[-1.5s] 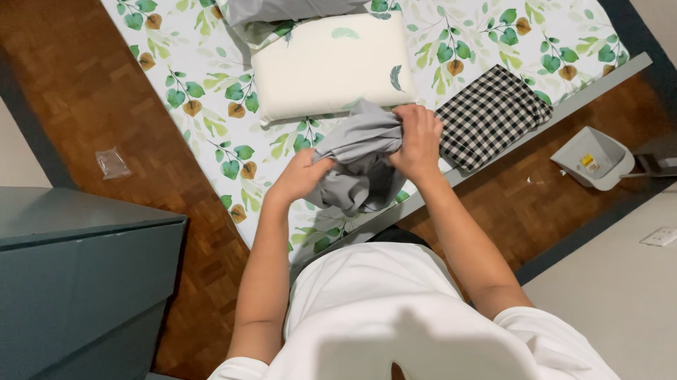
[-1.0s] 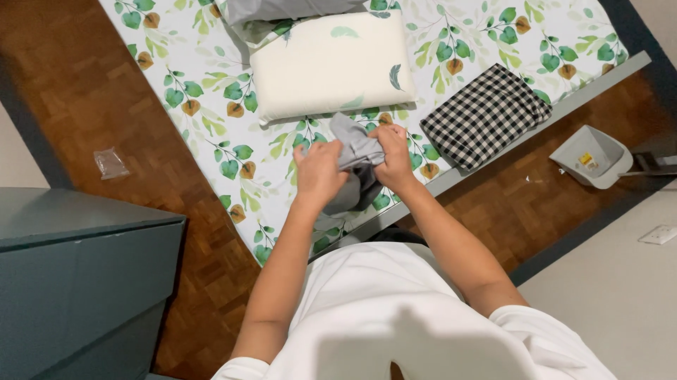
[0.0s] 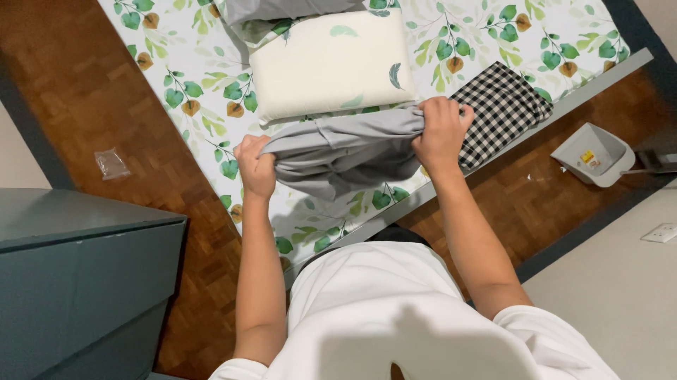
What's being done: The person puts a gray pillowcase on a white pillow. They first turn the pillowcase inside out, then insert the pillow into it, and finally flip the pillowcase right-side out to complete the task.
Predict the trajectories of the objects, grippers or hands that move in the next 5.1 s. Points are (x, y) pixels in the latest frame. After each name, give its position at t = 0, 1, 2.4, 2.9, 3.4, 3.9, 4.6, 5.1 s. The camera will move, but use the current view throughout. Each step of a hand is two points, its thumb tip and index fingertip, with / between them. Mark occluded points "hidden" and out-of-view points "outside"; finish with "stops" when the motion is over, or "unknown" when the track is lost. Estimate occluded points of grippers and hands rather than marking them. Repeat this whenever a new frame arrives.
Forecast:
gray pillowcase: (344, 151) (355, 158) (331, 134) (357, 214) (337, 119) (364, 195) (364, 167) (367, 141)
left hand: (272, 153)/(276, 157) (323, 138)/(331, 135) (258, 146)/(250, 123) (303, 231)/(299, 224) (273, 173)/(271, 169) (316, 191)/(305, 175) (314, 156)/(303, 168) (340, 151)/(338, 131)
right hand: (421, 120)/(419, 110) (398, 133)/(387, 111) (414, 99)/(411, 79) (419, 188)/(418, 188) (423, 119)/(421, 110) (425, 155)/(419, 143) (373, 110)/(385, 125) (356, 153)/(363, 119)

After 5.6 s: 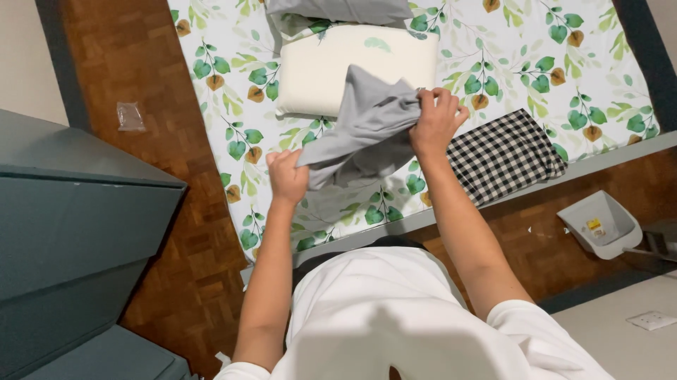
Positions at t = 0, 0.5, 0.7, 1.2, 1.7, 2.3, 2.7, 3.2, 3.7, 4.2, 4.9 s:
gray pillowcase: (365, 132) (361, 146) (362, 139) (361, 166) (360, 155) (348, 144) (355, 149) (363, 160) (340, 160) (339, 171) (326, 128)
left hand: (304, 163)/(305, 166) (306, 189)/(300, 172) (358, 175)/(331, 128) (341, 147)/(346, 142) (350, 154)/(348, 135) (315, 142)/(308, 142) (323, 168)/(310, 163) (340, 163)/(347, 151) (294, 176)/(289, 172) (276, 192)/(280, 201) (271, 170)/(273, 181)
right hand: (422, 108)/(418, 98) (389, 111)/(401, 102) (368, 123)/(381, 113) (394, 139)/(380, 126) (357, 144)/(351, 126) (373, 129)/(378, 108) (384, 115)/(390, 118) (380, 133)/(378, 135) (380, 166)/(383, 145) (398, 134)/(409, 141) (401, 114)/(403, 121)

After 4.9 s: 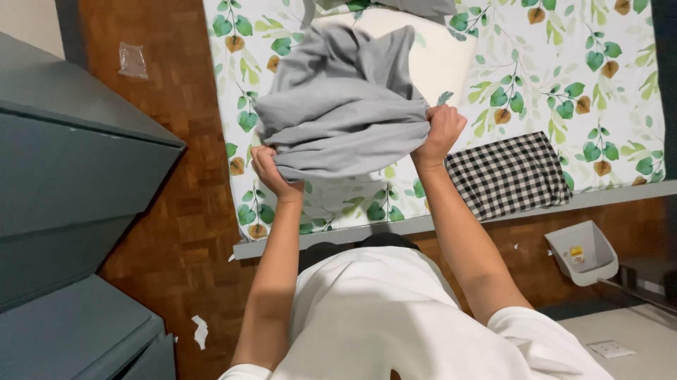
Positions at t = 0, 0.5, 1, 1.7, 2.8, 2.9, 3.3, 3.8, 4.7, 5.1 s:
gray pillowcase: (344, 111) (341, 156) (319, 148) (317, 142) (313, 150) (312, 154) (289, 148) (280, 111) (310, 123) (299, 119)
white pillow with feather print: (423, 58) (423, 58) (423, 58) (423, 58) (368, 84) (371, 80) (358, 103) (351, 131) (367, 125) (371, 120)
left hand: (279, 146)/(279, 157) (288, 155)/(281, 157) (302, 168)/(283, 158) (290, 149)/(283, 156) (280, 158)/(277, 165) (278, 161)/(274, 166) (274, 148)/(268, 146) (288, 112)/(278, 106) (306, 113)/(298, 108) (282, 103)/(272, 103)
right hand: (424, 110)/(423, 118) (395, 120)/(403, 124) (359, 132)/(360, 124) (361, 123)/(365, 107) (362, 106)/(359, 100) (369, 103)/(365, 96) (376, 127)/(380, 124) (375, 156)/(380, 156) (366, 135)/(380, 99) (390, 126)/(397, 99)

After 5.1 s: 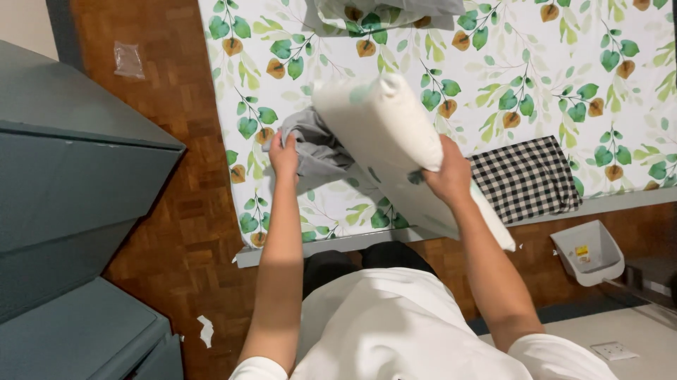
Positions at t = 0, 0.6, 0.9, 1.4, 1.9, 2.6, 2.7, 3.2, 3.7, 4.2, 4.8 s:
gray pillowcase: (314, 150) (285, 117) (300, 107) (298, 108) (311, 112) (299, 128) (298, 130) (293, 120) (302, 142) (305, 139) (312, 135)
white pillow with feather print: (402, 158) (395, 174) (395, 175) (397, 177) (402, 184) (399, 184) (399, 185) (390, 190) (399, 194) stops
left hand: (294, 133)/(282, 130) (272, 110)/(264, 102) (307, 120)/(300, 107) (298, 120)/(295, 110) (338, 145)/(337, 128) (326, 149)/(324, 135) (333, 154)/(334, 143) (300, 141)/(294, 135) (335, 161)/(335, 149) (326, 163)/(321, 155) (332, 158)/(307, 147)
right hand: (425, 167)/(435, 136) (445, 197)/(446, 182) (406, 191)/(410, 164) (350, 174)/(349, 129) (345, 146)/(345, 126) (349, 174)/(353, 142) (348, 173)/(352, 143) (340, 183)/(340, 156) (343, 172)/(340, 160) (346, 172)/(344, 155) (347, 173)/(350, 145)

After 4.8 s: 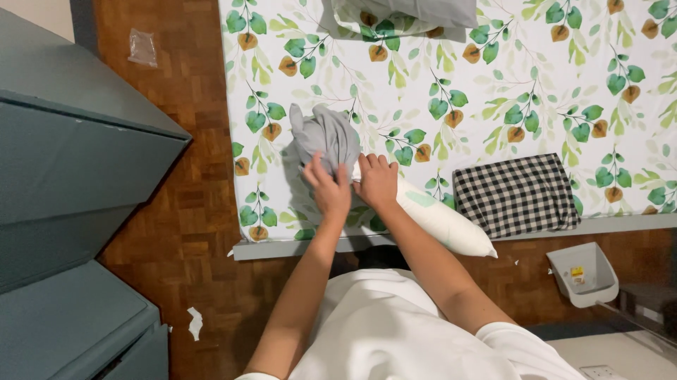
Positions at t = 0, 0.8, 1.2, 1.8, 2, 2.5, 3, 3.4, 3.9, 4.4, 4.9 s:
gray pillowcase: (325, 141) (328, 154) (321, 153) (324, 157) (328, 153) (326, 149) (333, 140) (334, 123) (377, 128) (409, 122) (392, 129)
white pillow with feather print: (409, 205) (413, 200) (407, 207) (405, 206) (412, 201) (412, 202) (413, 195) (366, 207) (369, 209) (380, 216) (368, 213)
left hand: (343, 166)/(319, 153) (350, 180)/(348, 189) (327, 158)/(315, 162) (347, 175)/(338, 177) (344, 166)/(339, 171) (328, 167)/(328, 170) (329, 172)/(330, 171) (240, 152)/(226, 149) (309, 155)/(300, 143) (347, 161)/(332, 138) (321, 137)/(325, 136)
right hand: (356, 182)/(361, 155) (371, 172)/(369, 164) (354, 190)/(353, 165) (359, 182)/(359, 178) (366, 179)/(366, 168) (350, 194)/(338, 160) (369, 169)/(367, 139) (412, 143)/(423, 108) (428, 140)/(463, 114) (374, 149)/(396, 134) (371, 166)/(374, 166)

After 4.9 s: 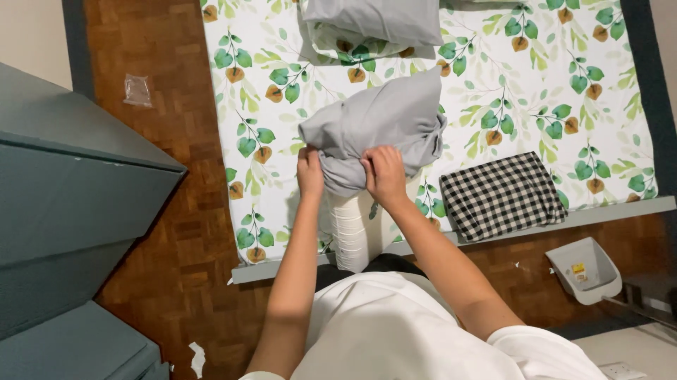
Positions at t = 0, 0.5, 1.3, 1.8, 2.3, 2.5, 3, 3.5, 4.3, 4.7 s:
gray pillowcase: (376, 129) (388, 132) (411, 139) (414, 139) (406, 122) (395, 116) (365, 118) (346, 124) (311, 143) (293, 148)
white pillow with feather print: (362, 209) (362, 210) (380, 217) (383, 218) (381, 209) (378, 207) (373, 209) (366, 210) stops
left hand: (312, 145)/(315, 146) (328, 145)/(329, 136) (353, 170)/(356, 152) (360, 153)/(365, 149) (357, 159)/(345, 145) (349, 150)/(333, 144) (343, 184)/(342, 163) (341, 199)/(337, 183) (338, 214)/(331, 201) (338, 180)/(339, 160)
right hand: (359, 159)/(362, 159) (373, 169)/(374, 167) (416, 146)/(428, 134) (435, 146)/(435, 146) (400, 139)/(409, 130) (363, 166)/(371, 150) (352, 183)/(357, 167) (367, 191)/(367, 186) (369, 174)/(364, 167) (343, 181)/(337, 169)

